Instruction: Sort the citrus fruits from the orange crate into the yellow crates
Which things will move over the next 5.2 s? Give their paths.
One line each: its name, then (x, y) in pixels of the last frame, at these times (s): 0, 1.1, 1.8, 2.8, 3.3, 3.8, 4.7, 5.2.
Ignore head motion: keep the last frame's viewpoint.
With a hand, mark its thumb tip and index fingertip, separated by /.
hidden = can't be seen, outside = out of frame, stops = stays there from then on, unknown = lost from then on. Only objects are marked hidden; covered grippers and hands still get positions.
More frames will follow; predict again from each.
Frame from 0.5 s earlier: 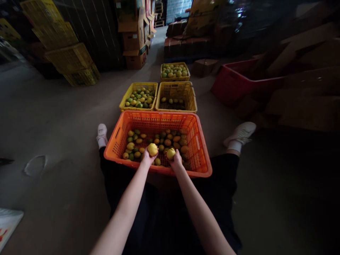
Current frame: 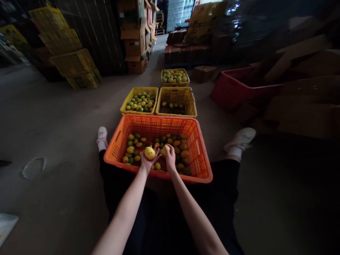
large yellow lemon: (150, 153) hidden (171, 149) (167, 150) (170, 151) (170, 152) stops
small yellow lemon: (165, 150) (148, 146) (148, 146) (152, 149) (153, 150) (156, 152) (155, 151) (153, 152)
left hand: (146, 148)/(151, 145) (144, 144)/(148, 141) (146, 142)/(148, 144) (148, 147)/(153, 146) (150, 148)/(155, 146) (153, 148)/(158, 148) (152, 147)/(157, 148) (151, 148)/(155, 149)

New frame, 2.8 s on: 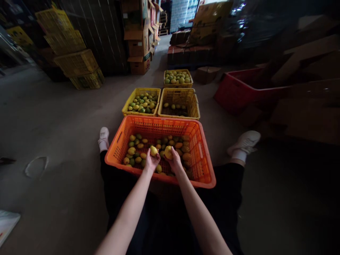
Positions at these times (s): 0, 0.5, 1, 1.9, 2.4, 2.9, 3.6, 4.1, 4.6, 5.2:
large yellow lemon: (169, 152) (171, 154) (172, 155) (172, 156) (172, 157) (172, 159) (171, 162) (170, 158) (172, 153) (172, 154)
small yellow lemon: (154, 151) (154, 152) (158, 154) (156, 154) (155, 154) (154, 154) (154, 159) (154, 155) (154, 152) (154, 157)

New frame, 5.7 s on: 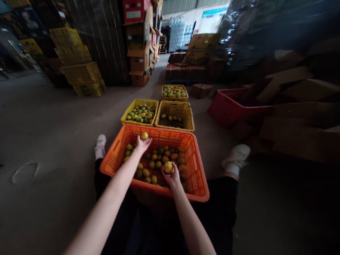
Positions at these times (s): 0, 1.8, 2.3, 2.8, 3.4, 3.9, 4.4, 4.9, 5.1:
large yellow-green lemon: hidden hidden hidden hidden (183, 158) (189, 168) (191, 168) stops
left hand: (140, 137)/(147, 136) (147, 175)/(147, 178) (146, 178)/(145, 181) (144, 181)/(141, 183) (127, 155)/(126, 152) (114, 156)/(107, 157) (115, 159)/(106, 161) (116, 156)/(109, 156) (117, 155)/(110, 155)

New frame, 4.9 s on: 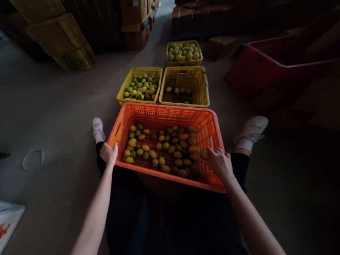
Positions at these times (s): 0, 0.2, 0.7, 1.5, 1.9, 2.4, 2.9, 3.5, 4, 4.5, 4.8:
large yellow-green lemon: (205, 154) (205, 154) (203, 153) (204, 154) (205, 151) (168, 150) (168, 154) (167, 152) (168, 152) (170, 150) (172, 150)
small green lemon: hidden hidden hidden (156, 135) (157, 135) (152, 149) (154, 150) (150, 149) (155, 149) (157, 149) (159, 150)
left hand: (115, 143)/(107, 144) (115, 142)/(107, 143) (143, 143)/(143, 141) (159, 139)/(157, 135) (155, 136)/(159, 136) (149, 145)/(155, 144) (149, 145)/(154, 144) (144, 145)/(153, 150) (148, 144)/(158, 153) unknown
right hand: (199, 154)/(207, 154) (200, 155)/(207, 154) (200, 154)/(206, 152) (203, 155)/(206, 149) (200, 153)/(206, 146) (175, 149)/(168, 146) (174, 151)/(166, 150) (173, 147)/(164, 150) (174, 147)/(164, 152) (170, 149)/(173, 148) (167, 154)/(178, 147)

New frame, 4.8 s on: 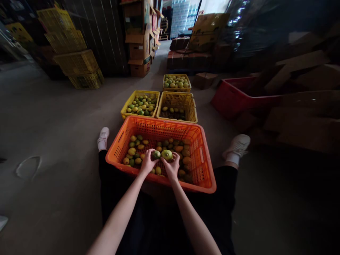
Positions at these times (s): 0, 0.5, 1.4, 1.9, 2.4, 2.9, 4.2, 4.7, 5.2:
large yellow-green lemon: (167, 155) (165, 156) (166, 157) (165, 158) (164, 160) (164, 161) (163, 160) (165, 158) (165, 158)
left hand: (159, 161)/(155, 152) (158, 160)/(154, 151) (156, 156)/(155, 153) (153, 153)/(154, 152) (155, 153)/(157, 154) (152, 151)/(156, 152) (156, 155)/(154, 153) (157, 160)/(151, 152) (158, 163)/(154, 153)
right hand: (163, 158)/(172, 153) (161, 159)/(171, 154) (166, 156)/(167, 154) (169, 155)/(166, 154) unknown

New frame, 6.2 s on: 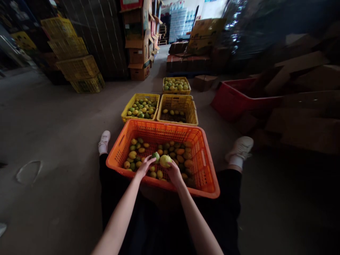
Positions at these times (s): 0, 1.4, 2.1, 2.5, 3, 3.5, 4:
large yellow-green lemon: (165, 161) (168, 166) (170, 168) (171, 166) (169, 164) stops
small green lemon: (155, 157) (152, 162) (150, 160) (148, 160) (150, 157) stops
left hand: (155, 159)/(155, 156) (150, 154)/(155, 158) (148, 154)/(154, 156) stops
right hand: (167, 162)/(167, 158) (171, 158)/(167, 160) (174, 159)/(171, 162) stops

